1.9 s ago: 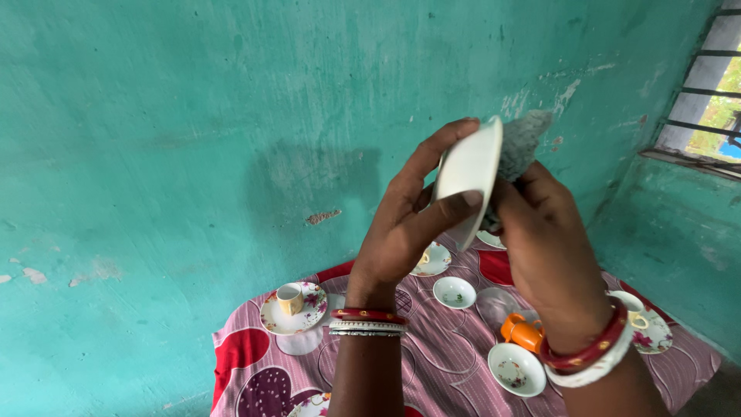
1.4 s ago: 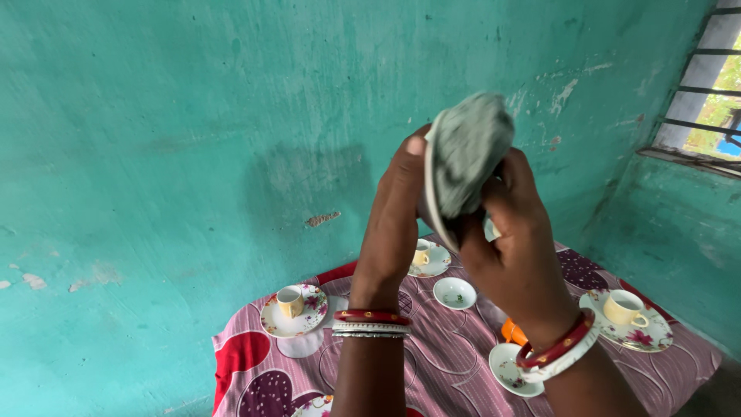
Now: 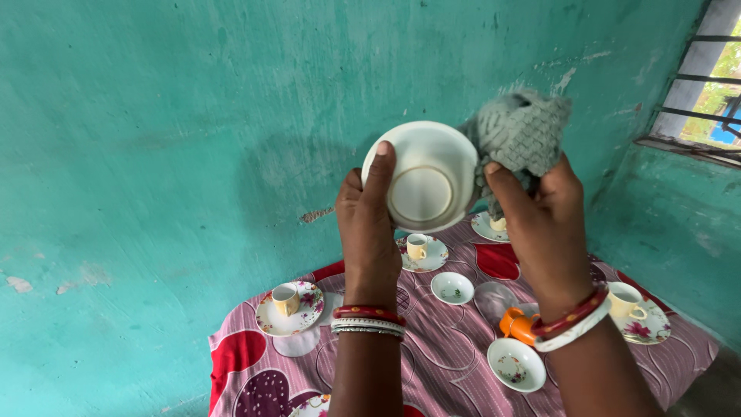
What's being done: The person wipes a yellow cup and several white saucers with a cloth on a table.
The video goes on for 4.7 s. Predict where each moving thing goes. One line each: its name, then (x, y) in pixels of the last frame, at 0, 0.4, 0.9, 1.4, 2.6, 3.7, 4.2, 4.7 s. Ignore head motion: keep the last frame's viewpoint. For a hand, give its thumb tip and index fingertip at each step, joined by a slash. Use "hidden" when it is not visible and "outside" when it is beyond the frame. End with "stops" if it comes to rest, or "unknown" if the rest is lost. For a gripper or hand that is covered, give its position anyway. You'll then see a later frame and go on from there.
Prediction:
small white floral bowl: (421, 176) (410, 161) (407, 166) (436, 176) (424, 188) (432, 186) (421, 182) (421, 186)
grey-green knitted cloth: (519, 141) (428, 179) (422, 190) (481, 161) (444, 176) (462, 191) (430, 200) (444, 182)
left hand: (380, 152)/(394, 169) (358, 157)/(385, 154) (324, 163)/(397, 152) (394, 154)/(407, 193) (410, 172)/(431, 148) (413, 168)/(446, 131) (374, 153)/(438, 138) (385, 164)/(432, 136)
right hand: (492, 167)/(496, 144) (397, 234)/(408, 177) (405, 227)/(444, 160) (491, 156)/(472, 140) (451, 209)/(430, 189) (470, 215)/(452, 178) (446, 237)/(430, 226) (431, 228)/(429, 189)

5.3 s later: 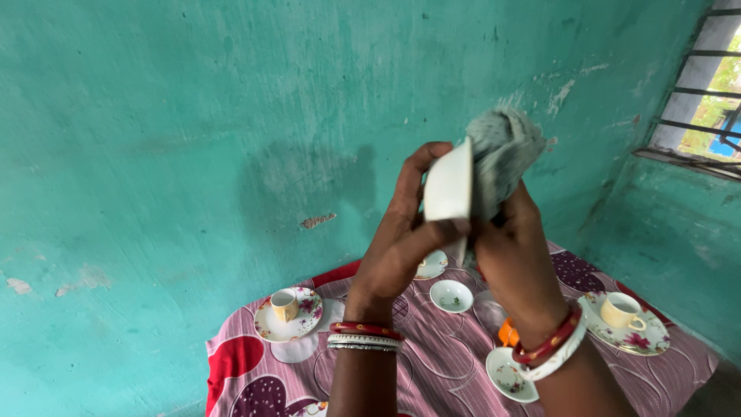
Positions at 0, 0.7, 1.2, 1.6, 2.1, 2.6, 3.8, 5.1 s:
small white floral bowl: (450, 195) (419, 197) (429, 196) (419, 173) (459, 208) (461, 196) (521, 203) (411, 214)
grey-green knitted cloth: (500, 160) (444, 188) (470, 190) (468, 201) (534, 191) (497, 190) (556, 196) (492, 191)
left hand: (457, 229)/(449, 150) (388, 170)/(422, 143) (437, 227)/(431, 152) (439, 177)/(402, 134) (415, 183)/(438, 186) (432, 174)/(459, 166) (466, 190)/(487, 212) (365, 195)/(416, 188)
right hand: (467, 205)/(463, 169) (434, 238)/(430, 189) (440, 224)/(427, 208) (445, 239)/(438, 207) (526, 198)/(517, 181) (479, 238)/(495, 173) (576, 175)/(533, 174) (521, 186)/(534, 142)

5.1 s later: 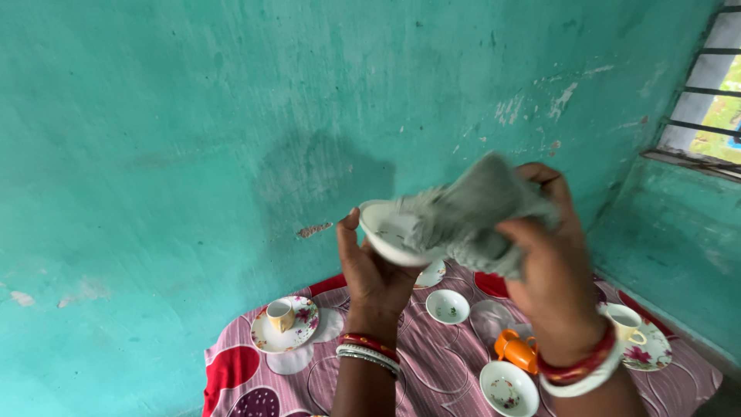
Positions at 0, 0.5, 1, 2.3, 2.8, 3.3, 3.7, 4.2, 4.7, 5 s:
small white floral bowl: (397, 234) (418, 237) (426, 224) (448, 226) (426, 225) (426, 234) (446, 230) (439, 255) (403, 234) (427, 232)
grey-green knitted cloth: (472, 217) (417, 245) (421, 249) (576, 179) (464, 210) (437, 218) (488, 244) (476, 248) (446, 261) (450, 260)
left hand: (350, 216)/(402, 206) (375, 203)/(423, 206) (388, 202)/(429, 198) (400, 197)/(423, 198) (384, 202)/(414, 192) (382, 201)/(445, 203) (397, 216)/(421, 253) (405, 201)/(409, 243) (355, 215)/(402, 207) (389, 202)/(433, 202)
right hand: (500, 212)/(514, 168) (439, 265)/(428, 230) (440, 273)/(429, 227) (545, 199)/(601, 157) (456, 234)/(470, 178) (421, 237)/(429, 178) (498, 203)/(467, 201) (456, 230)/(461, 219) (427, 246)/(442, 223) (448, 236)/(454, 213)

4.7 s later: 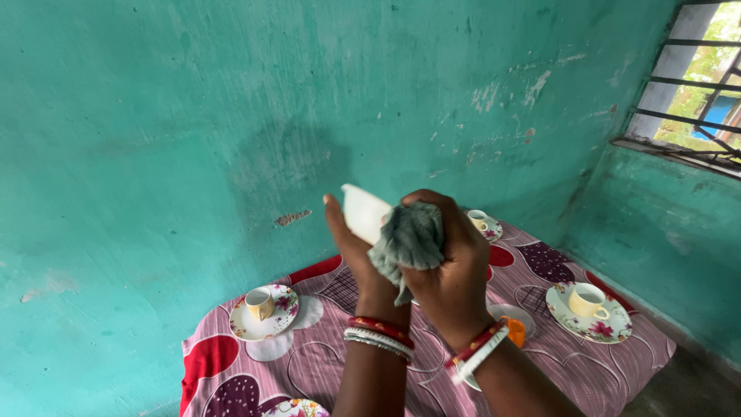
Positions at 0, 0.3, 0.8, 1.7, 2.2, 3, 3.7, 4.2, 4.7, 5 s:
small white floral bowl: (373, 218) (395, 214) (404, 231) (428, 229) (435, 226) (461, 214) (405, 211) (369, 209) (391, 250) (401, 229)
grey-green knitted cloth: (409, 241) (415, 241) (408, 243) (434, 237) (455, 247) (535, 215) (398, 209) (385, 218) (423, 207) (423, 195)
left hand: (324, 199)/(372, 190) (356, 184)/(402, 185) (355, 195)/(389, 189) (386, 183)/(430, 187) (442, 217)/(434, 188) (411, 188)/(429, 191) (389, 209)/(374, 188) (325, 191)/(371, 187) (367, 215)/(378, 246) (373, 211)/(373, 231)
right hand: (390, 227)/(405, 203) (412, 216)/(419, 194) (421, 287)/(397, 239) (438, 266)/(422, 227) (446, 251)/(433, 223) (516, 234)/(511, 205) (386, 252)/(390, 197) (374, 247)/(382, 198) (427, 194)/(407, 200) (426, 195)/(420, 214)

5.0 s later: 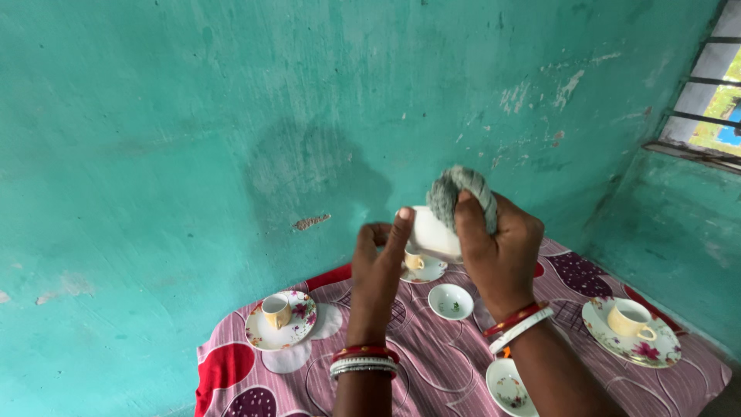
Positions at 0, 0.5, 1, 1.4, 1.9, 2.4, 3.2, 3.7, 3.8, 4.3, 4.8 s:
small white floral bowl: (434, 234) (404, 241) (419, 239) (423, 250) (426, 252) (423, 244) (422, 230) (426, 213) (427, 213) (426, 237) (400, 230)
grey-green knitted cloth: (461, 197) (439, 216) (431, 228) (456, 245) (441, 227) (456, 227) (455, 229) (448, 235) (446, 239) (456, 220) (454, 232)
left hand: (403, 214)/(400, 235) (355, 214)/(407, 208) (383, 211)/(423, 202) (399, 217)/(428, 199) (407, 221)/(422, 210) (387, 229)/(410, 201) (410, 222)/(395, 194) (403, 221)/(408, 202) (408, 220)/(409, 201) (407, 228)/(415, 207) (373, 225)/(375, 202)
right hand: (466, 197)/(457, 218) (447, 209)/(455, 197) (421, 231)/(428, 206) (468, 209)/(438, 216) (437, 242)/(435, 186) (446, 232)/(449, 198) (443, 222)/(451, 198) (442, 220)/(444, 200) (441, 228)/(440, 210) (454, 225)/(461, 195) (447, 231)/(466, 197)

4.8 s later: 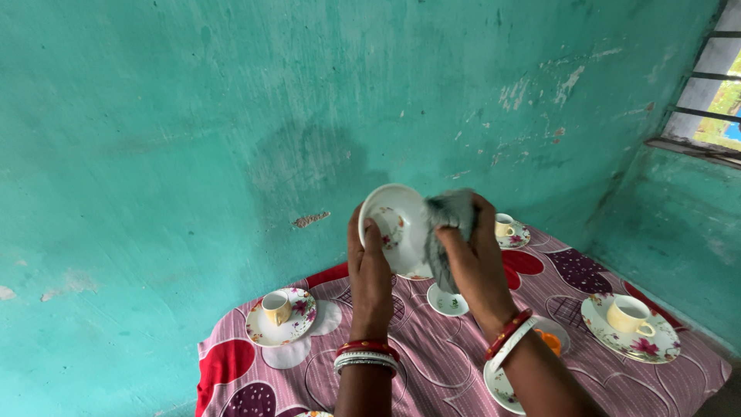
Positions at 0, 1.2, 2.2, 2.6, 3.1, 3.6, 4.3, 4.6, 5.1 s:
small white floral bowl: (395, 228) (403, 234) (411, 308) (409, 331) (403, 331) (405, 324) stops
grey-green knitted cloth: (448, 229) (408, 294) (442, 333) (431, 351) (420, 353) (431, 359) (522, 396) (516, 402) (508, 402)
left hand: (367, 223)/(370, 201) (351, 222)/(383, 212) (379, 295)/(399, 298) (393, 332)/(398, 331) (390, 331)/(394, 334) (386, 338)/(365, 333) (485, 385)/(488, 382) (493, 392)/(491, 396) (480, 378)/(484, 389)
right hand: (441, 229)/(460, 195) (401, 287)/(392, 261) (444, 307)/(438, 313) (434, 329)/(428, 333) (425, 331)/(421, 334) (436, 329)/(432, 331) (529, 376)/(544, 367) (514, 413)/(526, 383) (503, 415)/(511, 385)

